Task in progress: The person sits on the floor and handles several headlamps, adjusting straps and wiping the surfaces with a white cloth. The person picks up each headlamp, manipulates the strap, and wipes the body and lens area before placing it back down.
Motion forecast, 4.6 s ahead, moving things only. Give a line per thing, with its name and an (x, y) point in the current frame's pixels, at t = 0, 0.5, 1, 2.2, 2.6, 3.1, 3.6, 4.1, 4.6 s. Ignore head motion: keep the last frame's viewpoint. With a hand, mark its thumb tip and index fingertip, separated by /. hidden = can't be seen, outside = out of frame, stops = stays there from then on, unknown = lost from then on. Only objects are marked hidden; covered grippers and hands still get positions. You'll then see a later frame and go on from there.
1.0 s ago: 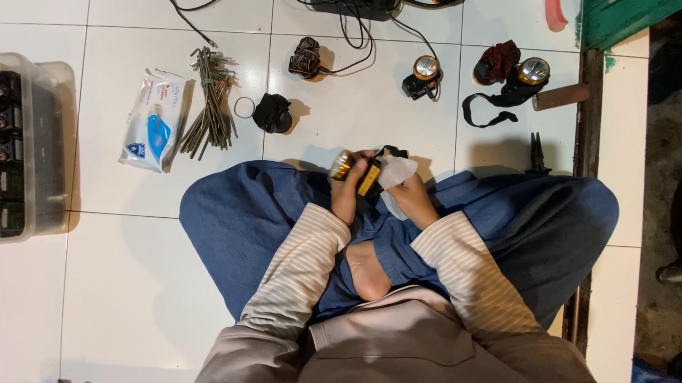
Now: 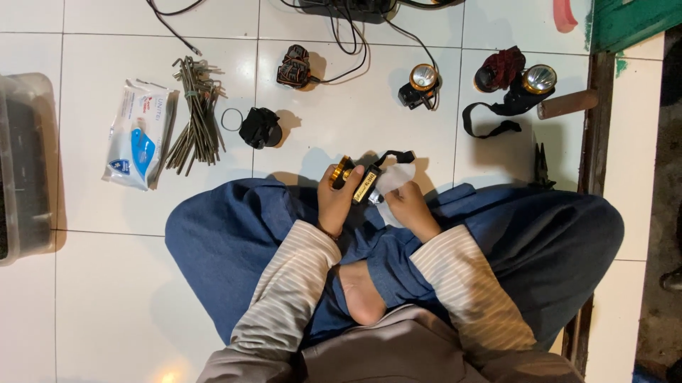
black and gold headlamp: (358, 179) (361, 177) (358, 174) (340, 171) (348, 173) (378, 186) (379, 187) (377, 181) (375, 184)
white wipe cloth: (393, 182) (398, 174) (389, 173) (367, 171) (374, 167) (405, 170) (403, 171) (410, 171) (403, 183)
left hand: (364, 166)/(355, 178) (373, 165)/(364, 175) (361, 159)/(362, 172) (343, 154)/(340, 157) (351, 167)/(342, 171) (389, 199)/(378, 182) (386, 195)/(385, 182) (396, 190)/(372, 162) (378, 190)/(373, 174)
right hand: (392, 188)/(383, 192) (397, 184)/(388, 182) (388, 182)/(389, 158) (361, 185)/(381, 154) (368, 190)/(374, 168) (390, 176)/(398, 161) (394, 174)/(392, 169) (401, 172)/(406, 156) (394, 171)/(404, 163)

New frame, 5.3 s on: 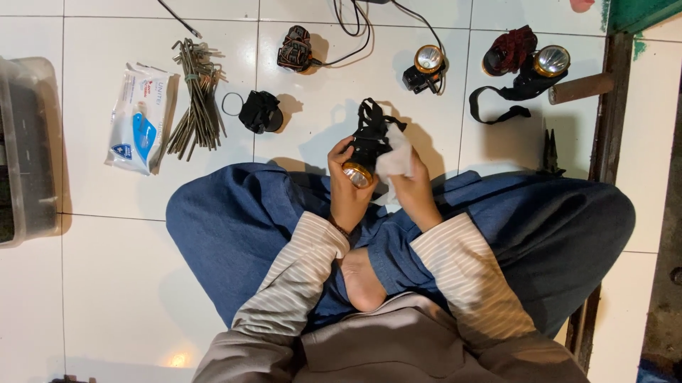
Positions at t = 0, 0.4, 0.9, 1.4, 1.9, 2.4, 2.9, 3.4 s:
black and gold headlamp: (362, 162) (369, 166) (373, 162) (362, 151) (373, 152) (364, 149) (362, 151) (372, 154)
white wipe cloth: (395, 159) (396, 163) (410, 167) (385, 161) (392, 166) (403, 166) (389, 166) (401, 176)
left hand: (375, 170)/(353, 151) (380, 173)/(361, 151) (381, 167)/(367, 144) (372, 162)/(354, 146) (378, 163)/(362, 141) (375, 161)/(358, 137) (375, 168)/(357, 145) (377, 167)/(371, 144)
right hand: (389, 166)/(391, 147) (389, 158)/(392, 158) (409, 160)/(415, 148) (396, 167)/(392, 156) (401, 172)/(397, 162) (399, 163)/(401, 154) (396, 165)/(388, 169) (400, 166)/(397, 169)

